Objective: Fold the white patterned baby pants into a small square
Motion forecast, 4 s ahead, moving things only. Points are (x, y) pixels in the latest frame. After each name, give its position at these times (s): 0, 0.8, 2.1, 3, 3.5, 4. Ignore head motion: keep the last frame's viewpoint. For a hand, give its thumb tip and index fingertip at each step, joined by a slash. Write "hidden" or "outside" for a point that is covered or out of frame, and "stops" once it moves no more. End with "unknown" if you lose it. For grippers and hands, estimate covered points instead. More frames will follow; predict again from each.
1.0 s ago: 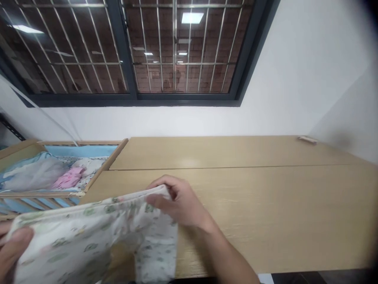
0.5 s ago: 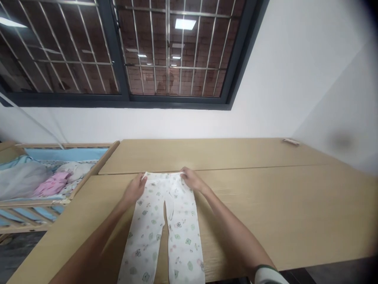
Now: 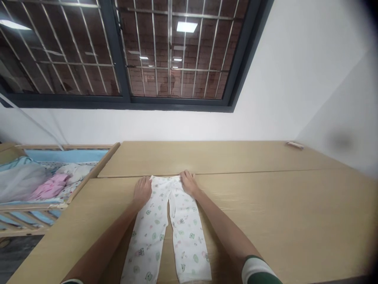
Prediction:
white patterned baby pants: (166, 221) (166, 208) (150, 215) (149, 207) (153, 212) (153, 201)
left hand: (150, 180)/(151, 180) (199, 228)/(191, 228) (130, 252)/(131, 270) (142, 276)/(148, 248) (142, 275)/(154, 248) (143, 255)/(152, 244)
right hand: (182, 177)/(180, 176) (182, 172)/(183, 170) (151, 172)/(151, 169) (137, 221)/(132, 207) (151, 178)/(148, 169) (153, 212)/(148, 209)

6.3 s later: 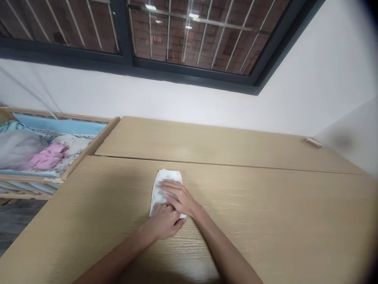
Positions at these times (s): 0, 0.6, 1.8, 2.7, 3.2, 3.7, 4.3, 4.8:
left hand: (183, 217)/(177, 216) (183, 218)/(177, 216) (174, 216)/(170, 208) (169, 194)/(166, 197) (170, 194)/(166, 197) (173, 203)/(169, 200) (168, 220)/(167, 212) (159, 204)/(161, 206)
right hand: (167, 194)/(160, 186) (172, 184)/(174, 168) (173, 183)/(174, 168) (174, 183)/(174, 168) (174, 183)/(175, 168) (174, 183)/(175, 169) (180, 177)/(181, 166) (174, 222)/(173, 190)

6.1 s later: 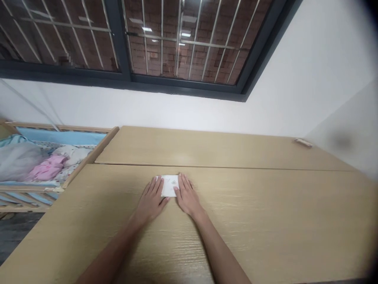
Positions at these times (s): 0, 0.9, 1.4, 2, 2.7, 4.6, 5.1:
white patterned baby pants: (169, 186) (169, 190) (168, 190) (167, 183) (167, 190) hidden outside
left hand: (169, 198)/(164, 179) (159, 186)/(162, 185) (163, 192)/(159, 182) (180, 216)/(174, 203) (161, 190)/(154, 190) unknown
right hand: (175, 187)/(178, 173) (176, 188)/(180, 179) (173, 177)/(179, 172) (157, 201)/(150, 194) (171, 177)/(173, 178) unknown

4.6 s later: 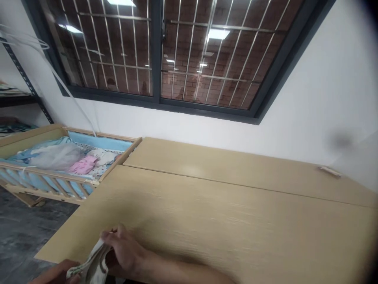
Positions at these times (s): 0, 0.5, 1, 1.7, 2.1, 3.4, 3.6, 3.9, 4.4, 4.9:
white patterned baby pants: hidden outside (162, 216) (177, 212) (179, 198) (179, 192) stops

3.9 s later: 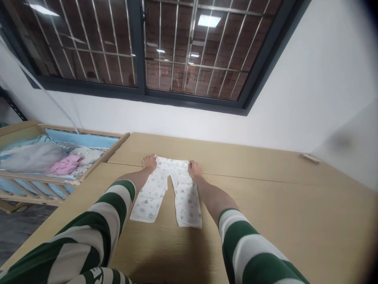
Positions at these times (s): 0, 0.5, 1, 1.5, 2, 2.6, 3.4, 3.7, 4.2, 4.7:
white patterned baby pants: (168, 186) (168, 186) (168, 186) (169, 185) (167, 188) (168, 188) (154, 187) (151, 192) (152, 183) (152, 190)
right hand: (190, 163)/(189, 163) (190, 163)/(189, 163) (190, 162)/(189, 163) (189, 163)/(189, 163) (189, 163)/(189, 163) (187, 160)/(188, 161) (167, 151)/(167, 148) (155, 154)/(154, 152) (133, 219)/(124, 210) (158, 164)/(157, 157)

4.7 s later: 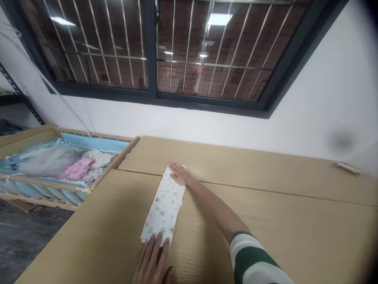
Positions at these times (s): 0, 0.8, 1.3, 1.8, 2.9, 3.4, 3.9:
white patterned baby pants: (164, 205) (174, 224) (181, 250) (179, 218) (179, 218) (181, 212) (182, 205)
left hand: (167, 261)/(169, 239) outside/(168, 280) outside (173, 192)/(176, 191) (173, 245)/(178, 235) (168, 224)/(171, 223) (172, 200)/(171, 203)
right hand: (170, 174)/(169, 166) outside/(174, 272) outside (187, 195)/(187, 192) (178, 206)/(173, 192) (184, 201)/(181, 199) (195, 204)/(184, 199)

